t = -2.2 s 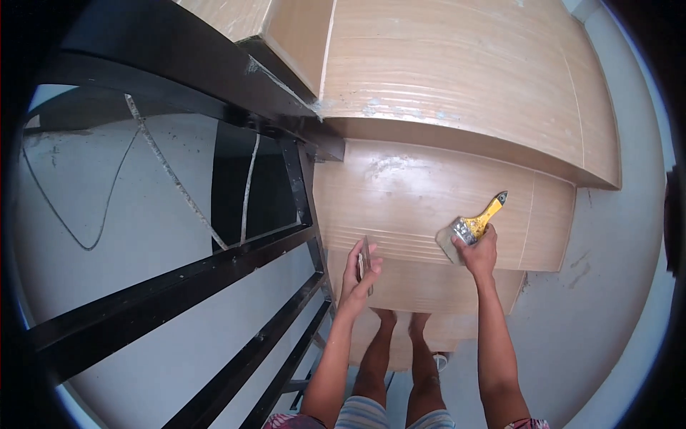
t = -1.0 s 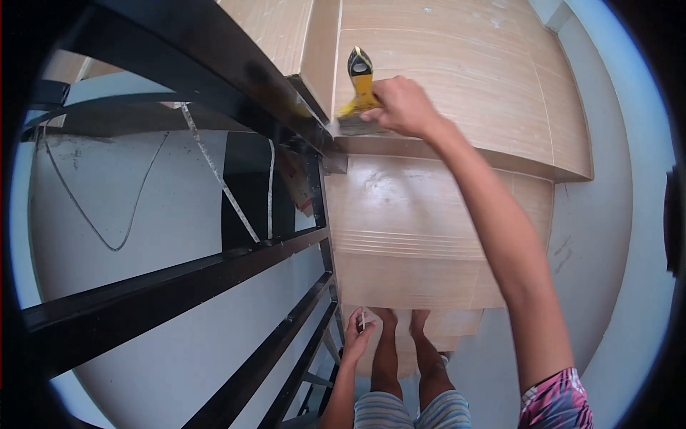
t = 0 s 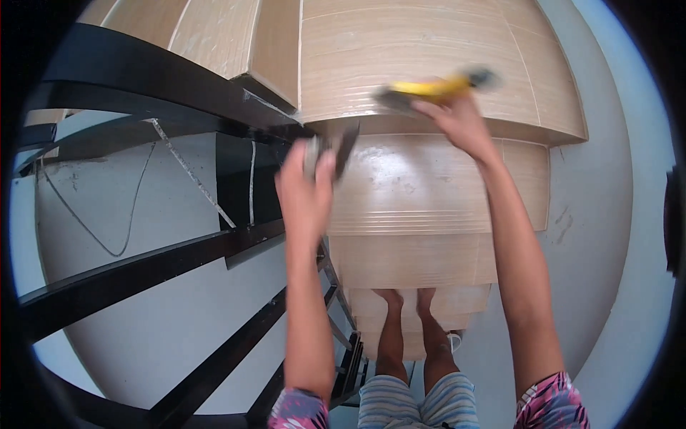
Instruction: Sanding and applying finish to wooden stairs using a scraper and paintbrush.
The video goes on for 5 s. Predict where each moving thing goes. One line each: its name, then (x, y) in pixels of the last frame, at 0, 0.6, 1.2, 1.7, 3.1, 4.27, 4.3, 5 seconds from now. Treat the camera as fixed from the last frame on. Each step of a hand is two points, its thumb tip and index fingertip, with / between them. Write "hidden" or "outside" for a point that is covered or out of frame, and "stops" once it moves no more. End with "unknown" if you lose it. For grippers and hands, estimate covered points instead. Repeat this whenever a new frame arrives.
yellow-handled paintbrush: (431, 90) (507, 262) (497, 260) (499, 262) (531, 261) (484, 216) (470, 211) (519, 184)
metal scraper: (332, 153) (341, 109) (386, 87) (412, 86) (306, 65) (392, 218) (384, 242) (383, 335)
left hand: (331, 157)/(325, 150) (339, 108)/(337, 96) (386, 87)/(382, 64) (417, 87)/(410, 68) (309, 61)/(297, 52) (391, 209)/(383, 204) (380, 235)/(374, 232) (382, 333)/(378, 331)
right hand: (414, 109)/(418, 99) (497, 268)/(500, 255) (487, 265)/(489, 252) (486, 265)/(492, 251) (522, 253)/(528, 237) (475, 213)/(491, 197) (455, 208)/(470, 189) (505, 179)/(510, 166)

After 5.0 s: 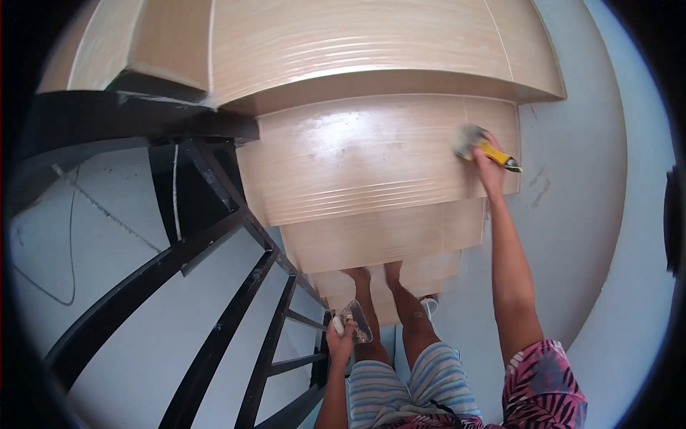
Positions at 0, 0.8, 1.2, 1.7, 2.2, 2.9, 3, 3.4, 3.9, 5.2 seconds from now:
yellow-handled paintbrush: (485, 148) (441, 186) (425, 213) (473, 248) (476, 260) (472, 164) (507, 190) (512, 114) (512, 202) (514, 155)
metal scraper: (353, 323) (319, 276) (310, 286) (333, 199) (380, 192) (345, 272) (329, 279) (329, 283) (329, 293) (356, 284)
left hand: (351, 321)/(347, 319) (324, 272)/(321, 271) (313, 280)/(310, 278) (334, 196)/(324, 193) (386, 193)/(377, 184) (353, 267)/(345, 264) (334, 273)/(326, 272) (333, 280)/(326, 281) (332, 289)/(326, 290) (356, 280)/(350, 281)
right hand: (468, 143)/(473, 128) (430, 184)/(435, 168) (414, 212)/(418, 193) (466, 244)/(473, 230) (469, 255)/(477, 243) (460, 163)/(468, 156) (495, 176)/(502, 174) (501, 104)/(503, 105) (511, 184)/(511, 187) (507, 148)/(507, 148)

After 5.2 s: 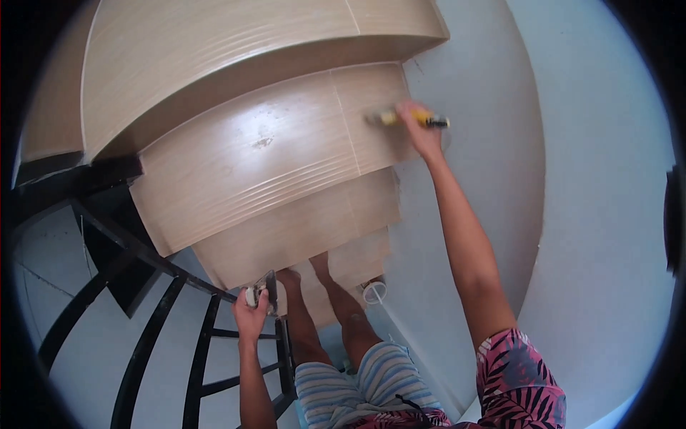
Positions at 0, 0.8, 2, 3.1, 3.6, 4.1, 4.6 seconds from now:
yellow-handled paintbrush: (407, 118) (348, 113) (381, 206) hidden hidden hidden hidden
metal scraper: (265, 294) (266, 290) (229, 381) hidden hidden hidden hidden
left hand: (263, 291)/(258, 292) (263, 291)/(258, 294) (233, 386)/(222, 389) unknown
right hand: (396, 112)/(399, 112) (335, 115)/(337, 114) (374, 209)/(378, 199) outside unknown

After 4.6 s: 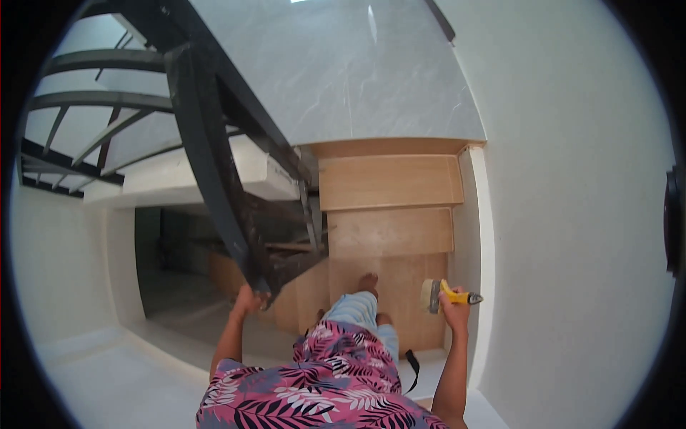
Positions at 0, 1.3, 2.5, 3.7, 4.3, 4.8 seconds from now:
yellow-handled paintbrush: (449, 295) (395, 205) (433, 166) (414, 234) stops
metal scraper: hidden (333, 289) (310, 255) (364, 237) (382, 218) (387, 205)
left hand: (259, 295)/(255, 291) (339, 283)/(335, 282) (308, 255)/(304, 260) (373, 248)/(356, 235) (330, 270)/(311, 279) (303, 249)/(285, 270)
right hand: (436, 292)/(444, 293) (391, 205)/(390, 197) (428, 169)/(433, 166) (384, 256)/(366, 221) (387, 224)/(380, 209) (394, 208)/(391, 196)

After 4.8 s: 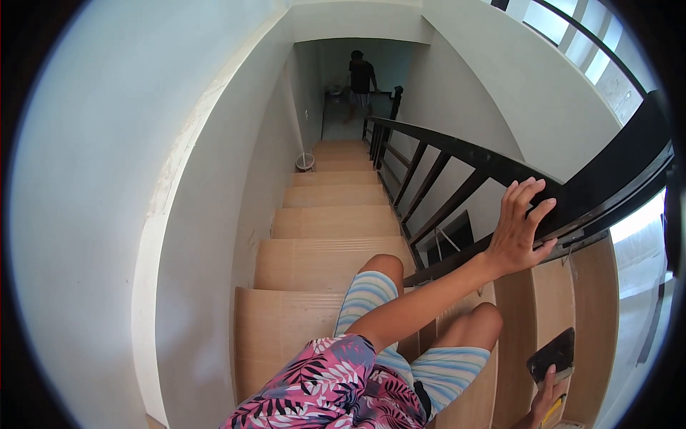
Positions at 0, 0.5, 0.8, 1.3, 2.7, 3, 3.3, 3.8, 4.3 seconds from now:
metal scraper: (552, 358) (547, 356) (545, 358) (542, 358) (536, 360) stops
right hand: (556, 369)/(561, 358) (552, 366)/(553, 357) (549, 367)/(549, 360) (546, 369)/(545, 362) (539, 371)/(543, 361) (537, 371)/(540, 362) (539, 371)/(540, 366) (534, 370)/(534, 367) (536, 368)/(538, 360)

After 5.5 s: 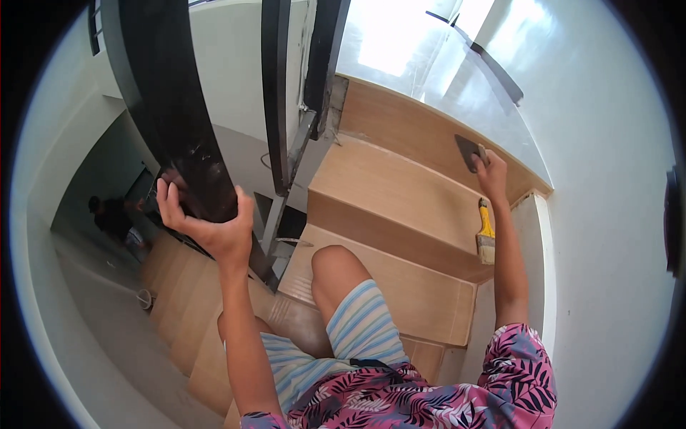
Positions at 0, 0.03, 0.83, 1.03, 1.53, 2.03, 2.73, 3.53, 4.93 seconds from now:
metal scraper: (472, 153) (471, 151) (384, 134) (371, 128) (347, 136) (354, 127) (350, 124) (342, 130) (415, 175)
left hand: (235, 189)/(172, 183) (234, 190)/(171, 183) (228, 190)/(165, 184) (226, 192)/(160, 187) (225, 196)/(164, 191) (239, 192)/(181, 183) (245, 191)/(186, 180) (237, 193)/(176, 190) (253, 181)/(198, 170)
right hand: (475, 155)/(478, 159) (475, 153)/(479, 157) (390, 137)/(397, 135) (376, 132)/(384, 130) (360, 135)/(363, 134) (363, 129)/(364, 126) (358, 125)/(358, 122) (350, 131)/(352, 126) (423, 177)/(423, 172)

